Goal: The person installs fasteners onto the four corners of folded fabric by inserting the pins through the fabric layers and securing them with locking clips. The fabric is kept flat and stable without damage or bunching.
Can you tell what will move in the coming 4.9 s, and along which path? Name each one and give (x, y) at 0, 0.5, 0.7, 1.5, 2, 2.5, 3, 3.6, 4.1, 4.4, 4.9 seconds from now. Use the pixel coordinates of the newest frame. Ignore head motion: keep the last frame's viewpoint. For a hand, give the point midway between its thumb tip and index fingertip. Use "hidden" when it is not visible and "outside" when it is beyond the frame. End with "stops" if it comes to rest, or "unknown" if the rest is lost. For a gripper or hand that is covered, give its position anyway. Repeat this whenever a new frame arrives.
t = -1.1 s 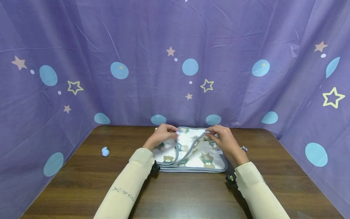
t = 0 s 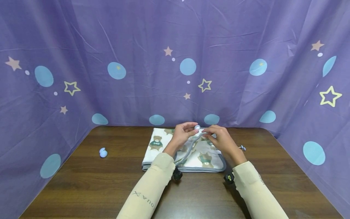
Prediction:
light blue round locking clip: (197, 127) (198, 127) (197, 127) (200, 131) (200, 131) (201, 132) hidden hidden (179, 133) stops
left hand: (194, 128) (194, 128) (194, 128) (196, 132) (192, 133) (193, 141) (184, 134) (175, 132) (173, 136) (171, 133) (196, 147)
right hand: (199, 134) (199, 134) (199, 134) (200, 134) (201, 134) (201, 135) (210, 131) (227, 139) (240, 146) (240, 149) (240, 151)

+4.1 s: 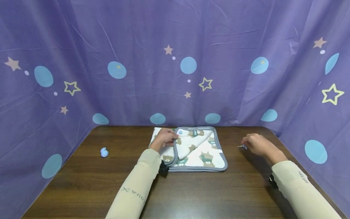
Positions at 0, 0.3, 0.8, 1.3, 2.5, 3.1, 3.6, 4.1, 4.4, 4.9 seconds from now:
small blue-headed fastener pin: (242, 146) (241, 147) (241, 147) (239, 147) (236, 146) (226, 141) (216, 137) (208, 136) (207, 136) (205, 136)
left hand: (174, 136) (172, 133) (197, 147) (211, 166) (212, 162) (202, 137) (197, 133) stops
right hand: (241, 145) (241, 148) (241, 150) (239, 149) (233, 147) (222, 142) (212, 138) (205, 137) stops

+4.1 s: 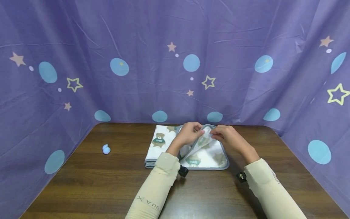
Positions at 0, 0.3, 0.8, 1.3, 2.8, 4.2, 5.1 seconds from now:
left hand: (200, 130) (200, 130) (199, 131) (199, 131) (195, 131) (194, 134) (180, 131)
right hand: (207, 136) (207, 136) (205, 136) (203, 133) (201, 136) (199, 127) (199, 133)

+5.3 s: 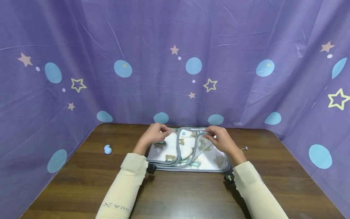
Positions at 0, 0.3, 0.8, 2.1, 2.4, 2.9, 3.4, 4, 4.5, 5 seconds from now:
light blue round locking clip: (107, 147) (107, 147) (107, 147) (110, 142) (125, 133) (160, 126) (188, 126) (200, 126) stops
left hand: (166, 133) (142, 134) (110, 135) (106, 140) (121, 130) (156, 123) (184, 125) (196, 124) stops

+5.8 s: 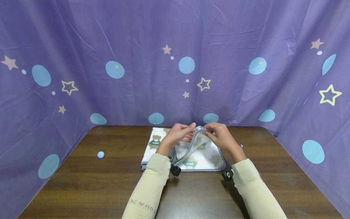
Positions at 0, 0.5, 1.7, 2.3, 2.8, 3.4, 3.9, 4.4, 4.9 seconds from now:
folded white teddy-bear blanket: (184, 150) (184, 151) (184, 150) (183, 149) (183, 149) (183, 149) (182, 148) (179, 146) (175, 147)
light blue round locking clip: (199, 128) hidden (179, 130) stops
small blue-headed fastener pin: (241, 146) (241, 146) (241, 146) (241, 146) (241, 146) (241, 146) (237, 148) (237, 148) (231, 142)
left hand: (192, 129) (191, 139) (172, 136) (188, 142) (199, 159) (202, 170) (201, 164) (200, 154) (195, 140)
right hand: (199, 132) (199, 133) (217, 136) (226, 141) (232, 147) (237, 148) (240, 148) (239, 148) (231, 143)

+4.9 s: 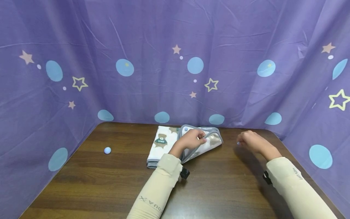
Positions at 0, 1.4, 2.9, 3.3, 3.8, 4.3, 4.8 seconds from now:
small blue-headed fastener pin: (238, 143) (210, 134) hidden hidden hidden hidden hidden
left hand: (202, 140) (198, 133) (201, 138) (198, 139) (171, 135) (138, 135) (113, 140)
right hand: (237, 145) (206, 135) stops

